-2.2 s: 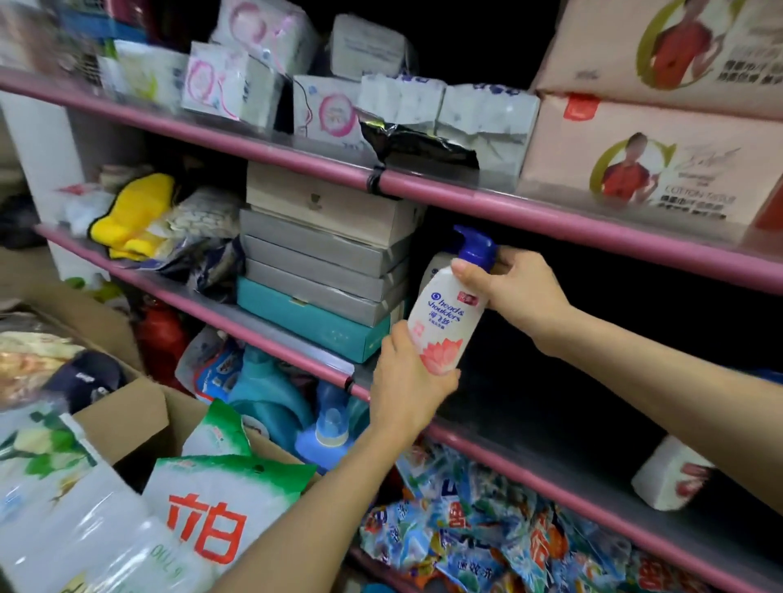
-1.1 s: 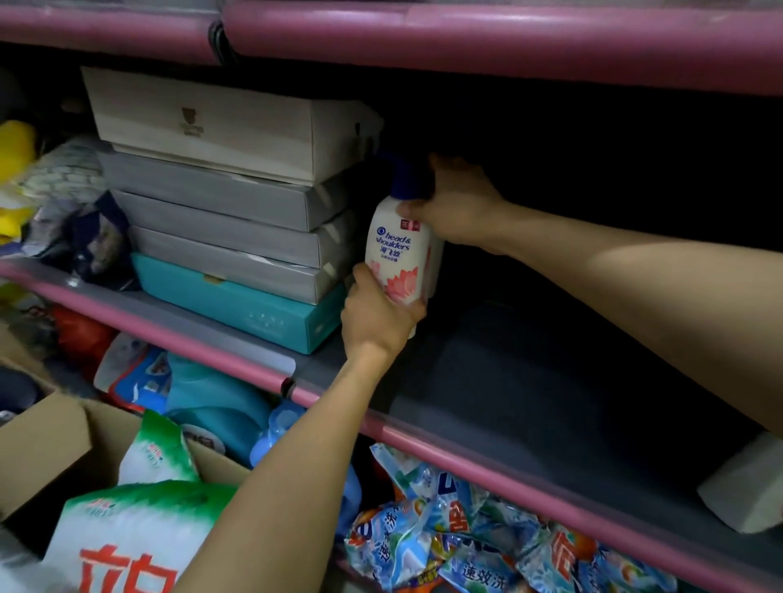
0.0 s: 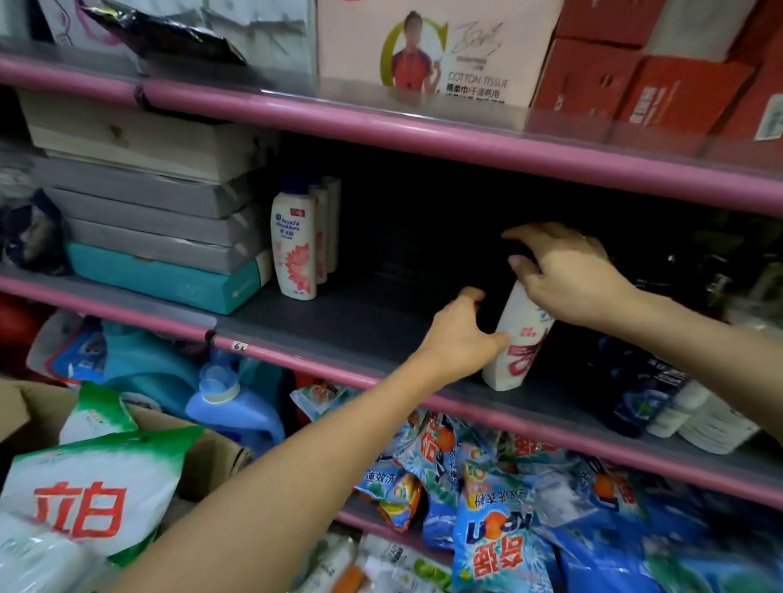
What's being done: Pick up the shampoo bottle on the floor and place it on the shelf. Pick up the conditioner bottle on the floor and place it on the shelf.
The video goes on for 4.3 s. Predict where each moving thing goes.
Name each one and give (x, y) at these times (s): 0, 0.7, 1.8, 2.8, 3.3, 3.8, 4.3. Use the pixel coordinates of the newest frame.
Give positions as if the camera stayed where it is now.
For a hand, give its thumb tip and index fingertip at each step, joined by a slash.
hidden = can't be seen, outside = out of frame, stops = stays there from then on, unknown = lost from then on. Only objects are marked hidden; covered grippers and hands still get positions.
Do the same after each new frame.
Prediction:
Head & Shoulders bottle with red scissors picture: (522, 328) (515, 337) (347, 321) (284, 252) (283, 237) (279, 244) (278, 299)
left hand: (509, 333)/(483, 293) (536, 373)/(517, 326) (352, 349)/(349, 307) (289, 293)/(261, 280) (287, 278)/(262, 268) (286, 304)/(266, 291) (324, 536)/(329, 520)
right hand: (511, 258)/(505, 230) (530, 326)/(540, 277) (332, 287)/(349, 233) (261, 280)/(290, 263) (267, 266)/(288, 252) (279, 299)/(293, 287) (331, 524)/(336, 507)

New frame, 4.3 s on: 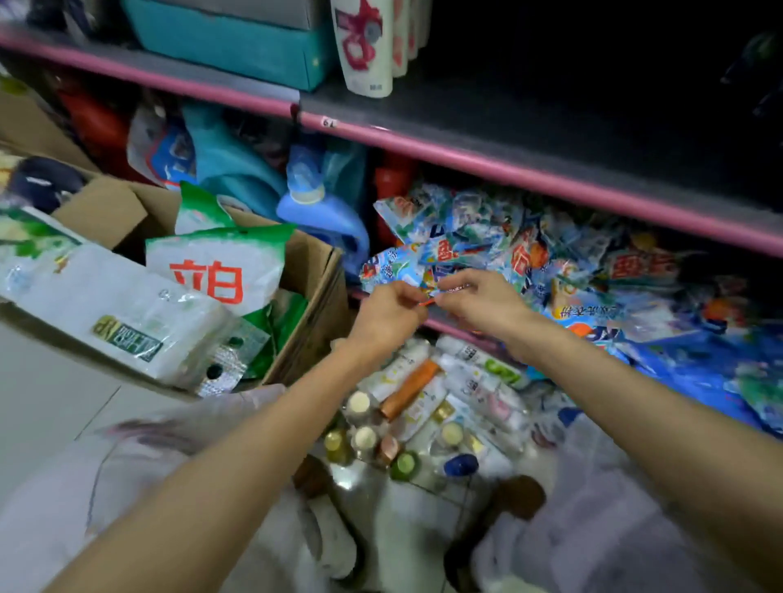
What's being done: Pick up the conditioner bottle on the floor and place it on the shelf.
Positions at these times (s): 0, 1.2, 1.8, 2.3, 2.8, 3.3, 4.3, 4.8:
Head & Shoulders bottle with red scissors picture: (560, 421) (572, 423) (514, 385) (495, 364) (527, 286) (509, 212) (557, 315) (558, 351)
large white Pantene bottle with gold cap: hidden hidden (580, 396) (571, 420) (735, 298) (665, 133) (634, 110) (634, 110)
left hand: (424, 310)/(427, 300) (575, 444)/(567, 408) (532, 400)/(515, 365) (504, 370)/(483, 329) (550, 265)/(516, 208) (539, 180)/(503, 102) (619, 296)/(590, 230) (618, 323)/(591, 251)
right hand: (433, 298)/(435, 288) (564, 423)/(570, 399) (568, 391)/(596, 384) (574, 420)/(599, 400) outside (752, 136)/(753, 147) (615, 216)/(572, 157) (608, 207)/(578, 198)

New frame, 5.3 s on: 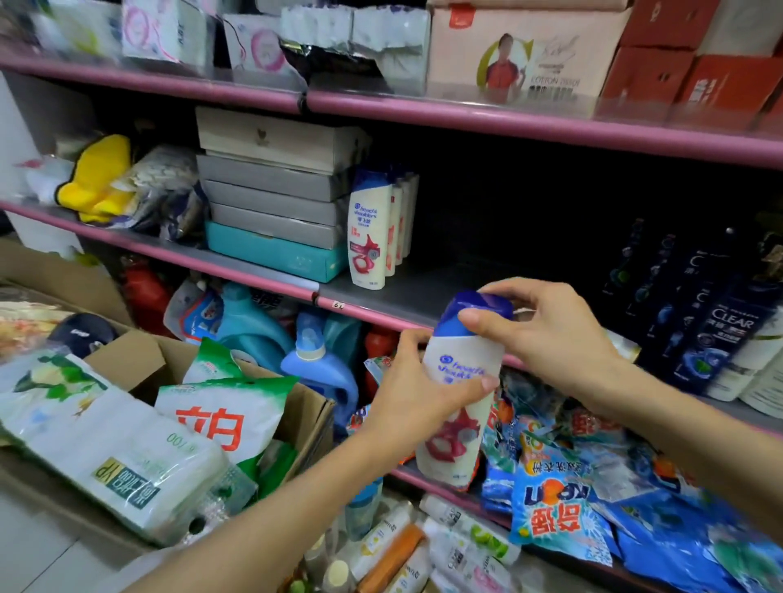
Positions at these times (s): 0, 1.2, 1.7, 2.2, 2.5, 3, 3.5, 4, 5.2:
Head & Shoulders bottle with red scissors picture: (369, 229) (369, 229) (384, 214) (380, 219) (385, 219) stops
Head & Shoulders bottle with red scissors picture: (461, 389) (357, 232) (357, 236) (352, 233) (357, 233) (357, 235) (355, 242) stops
small white Pantene bottle with gold cap: outside outside outside outside outside outside outside hidden (438, 473)
small Head & Shoulders bottle with lemon label: outside outside outside outside outside outside outside outside (461, 527)
left hand: (496, 385)/(448, 343) (375, 263)/(345, 247) (377, 264)/(345, 246) (371, 262)/(338, 245) (376, 263)/(342, 245) (379, 265)/(348, 256) (386, 402)/(390, 395) outside/(429, 577) (455, 435)/(459, 428)
right hand: (456, 311)/(468, 301) (349, 246)/(370, 231) (372, 251)/(384, 235) (366, 251)/(378, 237) (370, 251)/(383, 233) (381, 271)/(388, 258) (405, 390)/(396, 383) outside/(459, 582) (482, 476)/(476, 470)

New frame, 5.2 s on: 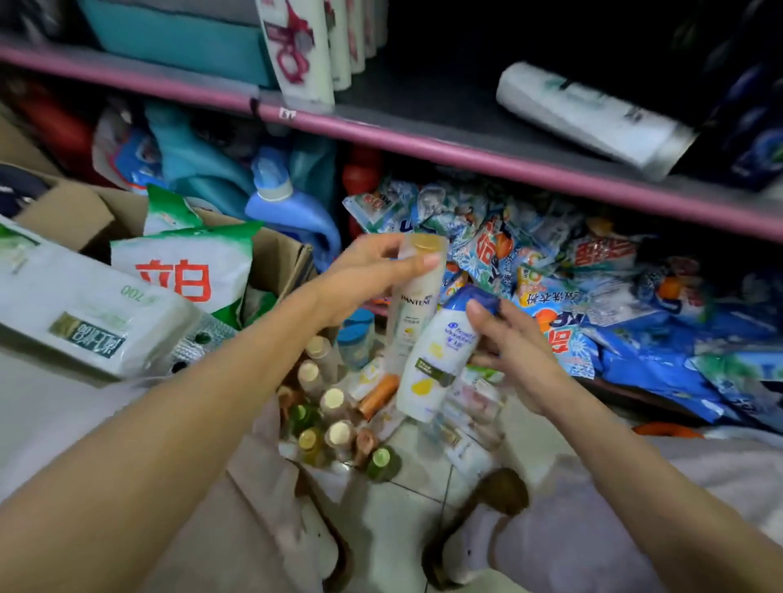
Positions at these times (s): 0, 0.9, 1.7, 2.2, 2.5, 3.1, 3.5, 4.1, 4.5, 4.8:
small white Pantene bottle with gold cap: (415, 303) outside (502, 54) (463, 38) outside (366, 4) (372, 6) (367, 9) (365, 11) (361, 96)
small Head & Shoulders bottle with lemon label: (443, 355) (573, 68) (604, 79) stops
left hand: (437, 262)/(442, 256) outside outside outside (396, 99)/(360, 54) (374, 93)/(342, 85) (378, 89)/(345, 87) (374, 91)/(342, 90) (373, 89)/(334, 86) (364, 112)/(334, 99)
right hand: (468, 305)/(462, 300) (558, 43)/(601, 12) (461, 101)/(488, 67) (428, 78)/(458, 25) (379, 15)/outside (337, 40)/(366, 9) (340, 37)/(370, 11) (335, 41)/(365, 14) (331, 41)/(364, 16) (361, 97)/(390, 53)

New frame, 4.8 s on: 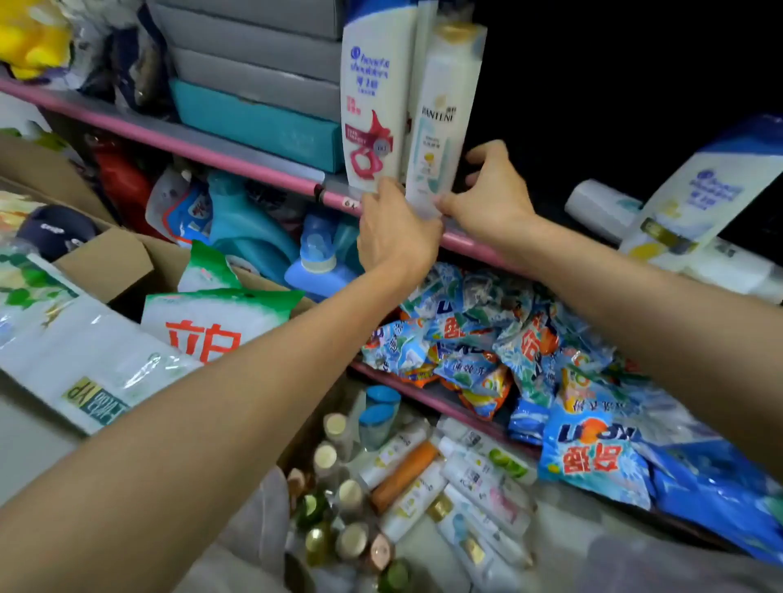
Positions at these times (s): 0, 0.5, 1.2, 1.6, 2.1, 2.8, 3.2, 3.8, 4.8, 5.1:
white and pink Clear bottle: (487, 493) (487, 493) (487, 493) (460, 480) (420, 479) (416, 474) (428, 463) (622, 293) (652, 178) (671, 184)
small white Pantene bottle with gold cap: (488, 528) (488, 528) (488, 528) (488, 528) (488, 528) (480, 512) (492, 475) (701, 340) (635, 331) (638, 349)
left hand: (434, 210)/(404, 194) (414, 457)/(422, 467) (444, 490)/(439, 489) (457, 479)/(454, 478) (434, 468)/(429, 470) (438, 479)/(432, 483) (443, 470)/(441, 474) (641, 348)/(613, 295) (665, 226)/(639, 175) (678, 213)/(625, 200)
right hand: (433, 196)/(466, 157) (451, 407)/(446, 394) (479, 522)/(499, 484) (465, 530)/(482, 502) (485, 519)/(503, 512) (484, 540)/(501, 521) (500, 495)/(525, 494) (777, 324)/outside (728, 263)/(732, 269) (730, 281)/(728, 286)

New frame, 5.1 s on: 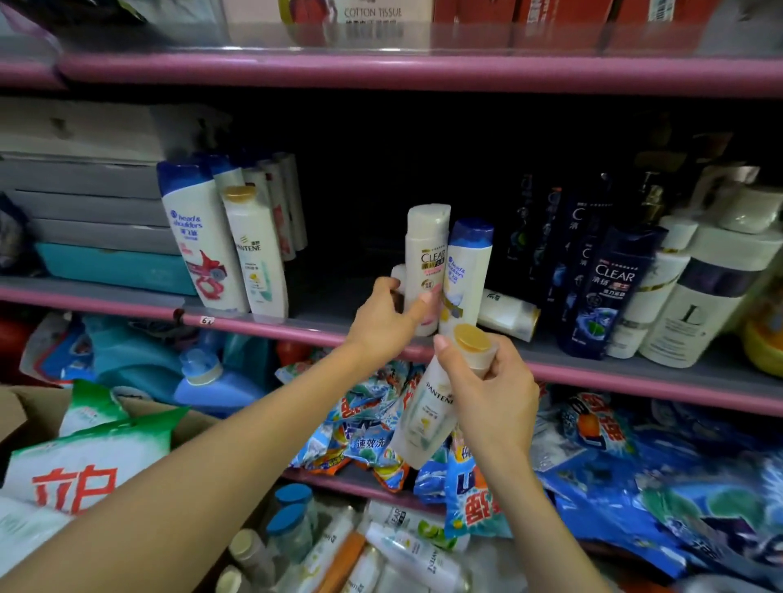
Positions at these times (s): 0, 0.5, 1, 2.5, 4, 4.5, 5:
small white Pantene bottle with gold cap: (442, 396) (397, 423) (365, 374) (289, 223) (273, 254) hidden hidden
left hand: (429, 290)/(407, 283) (413, 480)/(383, 433) (400, 437)/(377, 392) (285, 299)/(252, 293) (320, 395)/(320, 395) (367, 577)/(357, 571) outside
right hand: (441, 338)/(456, 339) (410, 372)/(435, 343) (377, 360)/(414, 313) (292, 283)/(294, 265) (339, 371)/(321, 358) (386, 559)/(397, 542) outside/(444, 552)

